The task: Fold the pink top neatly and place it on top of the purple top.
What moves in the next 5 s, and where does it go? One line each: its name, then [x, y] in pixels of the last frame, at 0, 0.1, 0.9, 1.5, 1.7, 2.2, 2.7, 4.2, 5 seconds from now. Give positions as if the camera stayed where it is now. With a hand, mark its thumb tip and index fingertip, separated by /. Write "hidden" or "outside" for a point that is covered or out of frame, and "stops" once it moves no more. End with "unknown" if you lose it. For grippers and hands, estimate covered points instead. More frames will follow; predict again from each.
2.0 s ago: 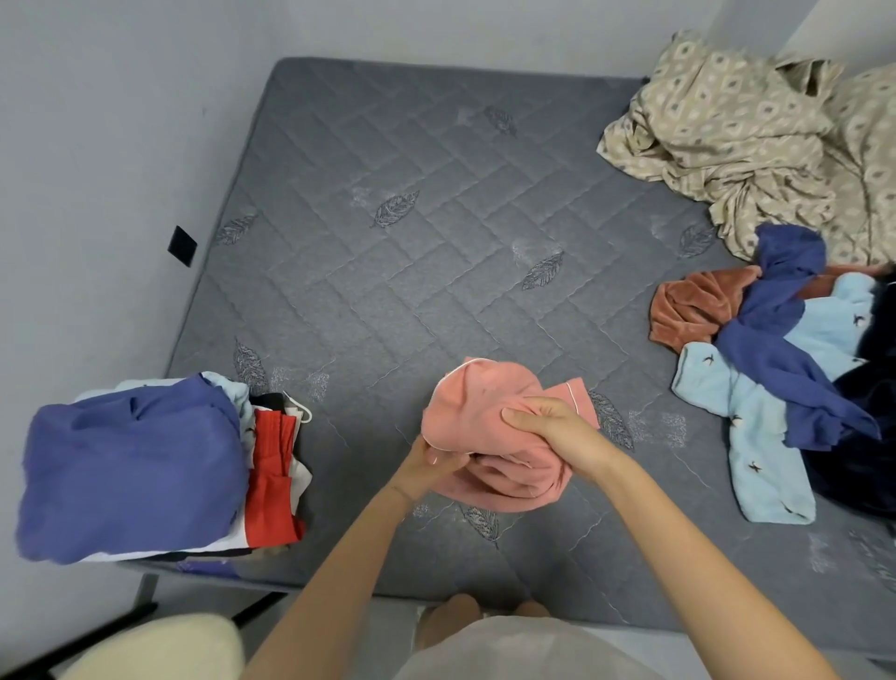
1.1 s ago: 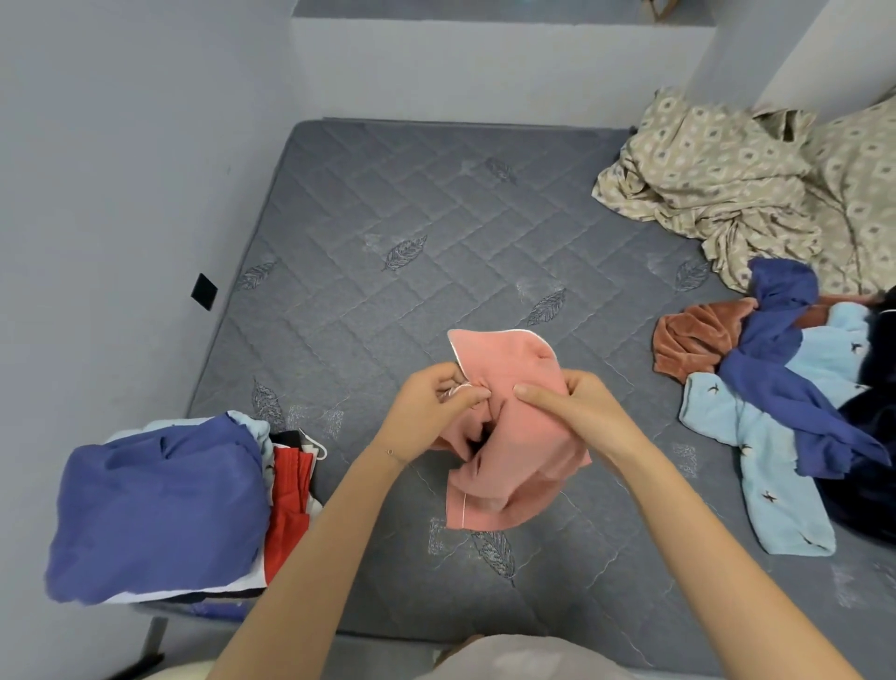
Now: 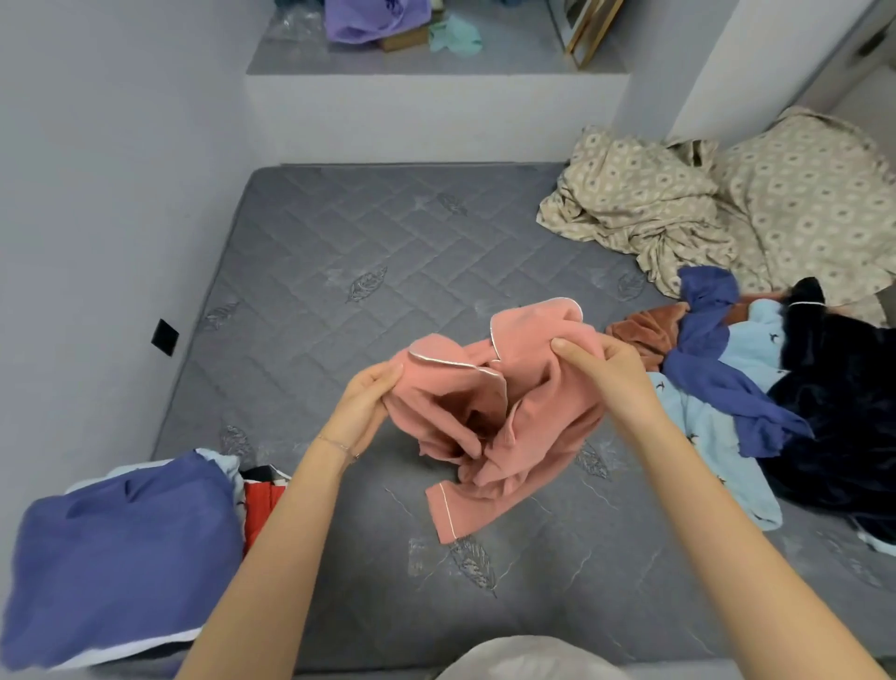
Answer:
pink button-up pajama top: [501, 407] [499, 414] [534, 538] [511, 467] [481, 460] [470, 435] [466, 443] [484, 427] [539, 418]
left hand: [414, 368]/[418, 370] [409, 357]/[413, 355] [371, 297]/[355, 349] [398, 290]/[379, 332] [417, 355]/[405, 378] [425, 357]/[426, 364] [465, 428]/[452, 403] [523, 411]/[523, 407] [604, 399]/[610, 396]
right hand: [552, 342]/[553, 349] [565, 349]/[571, 362] [695, 328]/[694, 348] [592, 290]/[614, 322] [524, 366]/[540, 382] [503, 359]/[510, 362] [536, 424]/[558, 418] [572, 428]/[572, 433] [608, 416]/[609, 420]

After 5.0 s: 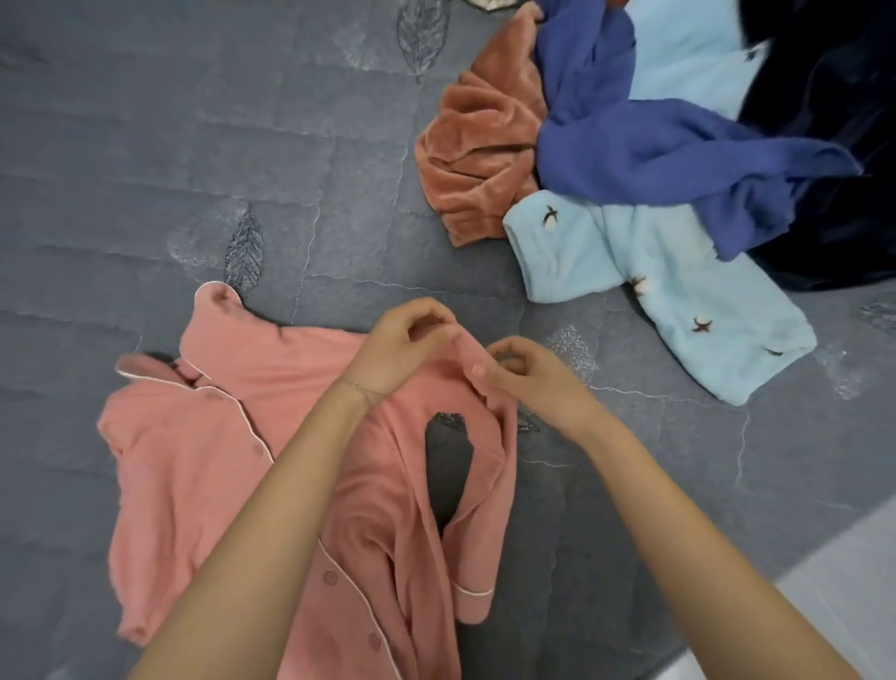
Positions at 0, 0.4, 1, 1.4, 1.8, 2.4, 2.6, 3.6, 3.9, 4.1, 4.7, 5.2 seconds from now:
pink button-up pajama top: [329, 491] [362, 475] [351, 435] [350, 426] [335, 463] [278, 527] [258, 527] [270, 538] [281, 544] [292, 537] [213, 606] [192, 625]
left hand: [452, 331]/[456, 330] [464, 294]/[468, 294] [578, 286]/[597, 288] [564, 267]/[570, 257] [687, 378]/[658, 329] [240, 391]/[249, 393] [141, 449]/[148, 476] [153, 616]/[108, 617] outside/[175, 662] [169, 673]/[182, 659] outside outside/[177, 629]
right hand: [473, 368]/[480, 367] [564, 347]/[569, 362] [589, 379]/[591, 366] [658, 341]/[661, 354] [665, 293]/[647, 306] [363, 420]/[387, 365] [318, 439]/[344, 377] [362, 494]/[401, 430] [390, 538]/[428, 491] [308, 578]/[322, 518] outside/[150, 678] [112, 656]/outside

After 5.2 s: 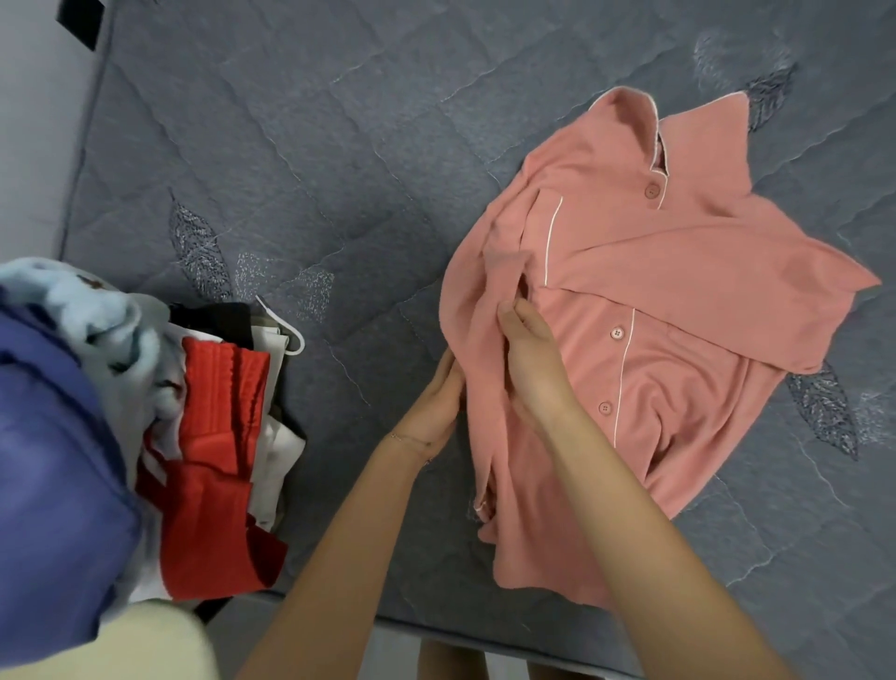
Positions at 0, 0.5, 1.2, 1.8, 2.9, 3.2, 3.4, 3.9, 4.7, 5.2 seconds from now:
pink button-up pajama top: [616, 344] [616, 345] [611, 361] [605, 369] [628, 343] [650, 337] [652, 330] [659, 317] [644, 326] [630, 335]
left hand: [478, 346]/[481, 333] [446, 354]/[444, 341] [416, 413]/[411, 400] [371, 388]/[371, 392] [501, 318]/[508, 302] [525, 308]/[524, 309] [500, 272]/[502, 278] [616, 175]/[584, 175] [639, 297]/[646, 252] [524, 438]/[484, 386]
right hand: [497, 306]/[477, 310] [509, 306]/[510, 293] [536, 310]/[541, 300] [502, 353]/[533, 320] [631, 241]/[608, 249] [786, 208]/[766, 209] [817, 221]/[810, 231] [844, 278]/[862, 314] [723, 296]/[764, 267] [663, 471]/[728, 456]

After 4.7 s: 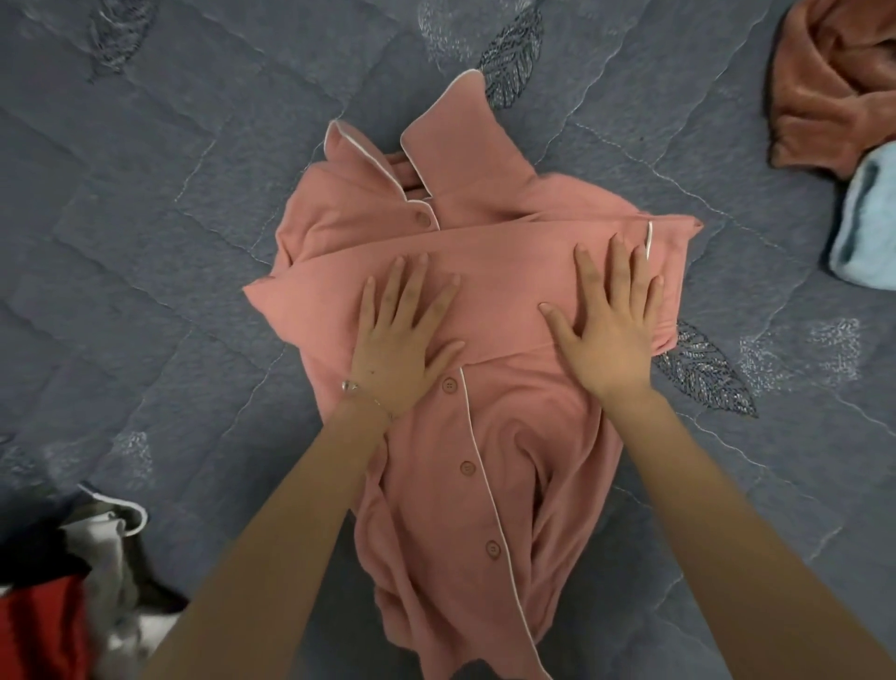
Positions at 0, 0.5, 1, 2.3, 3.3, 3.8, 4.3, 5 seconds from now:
pink button-up pajama top: [476, 365] [466, 379] [472, 412] [474, 454] [448, 275] [446, 252] [454, 249] [453, 252]
left hand: [458, 337]/[449, 282] [397, 530]/[333, 495] [399, 627]/[400, 648] [335, 599]/[335, 593] [185, 200]/[178, 205] [245, 142]/[231, 134] [454, 260]/[406, 184] [580, 327]/[595, 310]
right hand: [544, 302]/[582, 249] [551, 511]/[616, 466] [586, 590]/[583, 601] [645, 551]/[649, 563] [711, 106]/[708, 113] [608, 93]/[633, 69] [611, 207]/[646, 213] [644, 193]/[646, 192]

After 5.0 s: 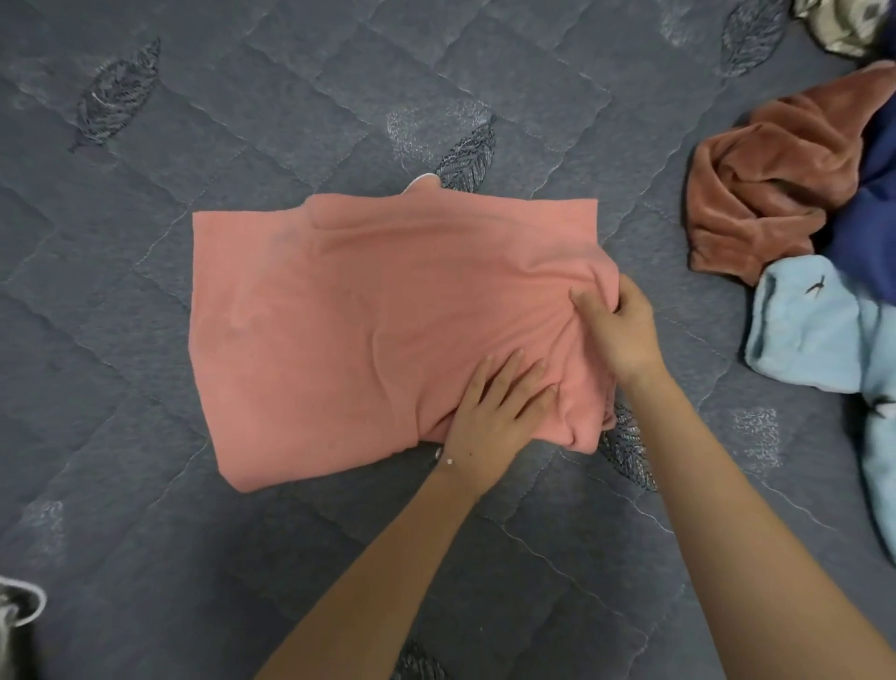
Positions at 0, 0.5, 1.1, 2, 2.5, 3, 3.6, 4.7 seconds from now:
pink button-up pajama top: [406, 329] [428, 339] [424, 341] [359, 341] [353, 339] [360, 343] [451, 428] [413, 538]
left hand: [524, 406]/[539, 390] [593, 434]/[614, 393] [504, 405]/[522, 372] [306, 473]/[309, 452] [324, 436]/[301, 390] [309, 442]/[246, 414] [359, 508]/[358, 508] [276, 576]/[274, 550]
right hand: [579, 289]/[579, 289] [617, 289]/[632, 301] [560, 237]/[554, 235] [306, 371]/[329, 304] [341, 333]/[387, 251] [357, 283]/[413, 232] [523, 472]/[572, 465] [452, 590]/[470, 538]

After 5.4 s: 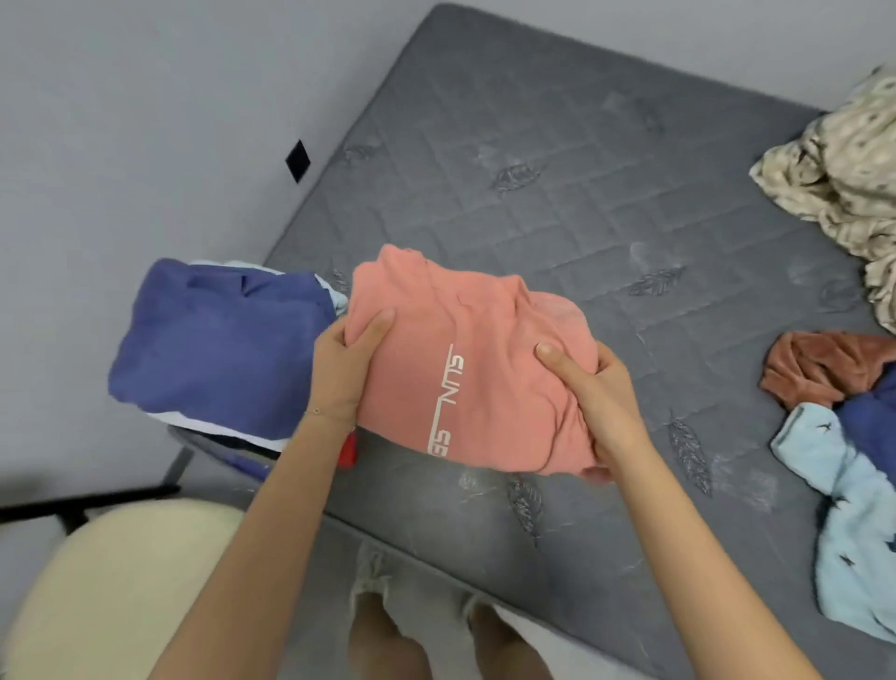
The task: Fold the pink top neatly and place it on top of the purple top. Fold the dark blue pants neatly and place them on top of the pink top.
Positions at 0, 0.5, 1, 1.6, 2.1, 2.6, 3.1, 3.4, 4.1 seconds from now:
pink button-up pajama top: [473, 365] [223, 298] [236, 335] [253, 327] [253, 327] [253, 327] hidden hidden hidden
left hand: [388, 313]/[383, 340] [69, 229]/[81, 262] [141, 300]/[110, 321] [182, 295]/[179, 255] [516, 416]/[499, 326] outside outside outside outside/[882, 439]
right hand: [541, 349]/[551, 343] [231, 266]/[281, 254] [244, 320]/[289, 307] [249, 308]/[294, 258] [596, 485]/[682, 419] outside outside outside outside

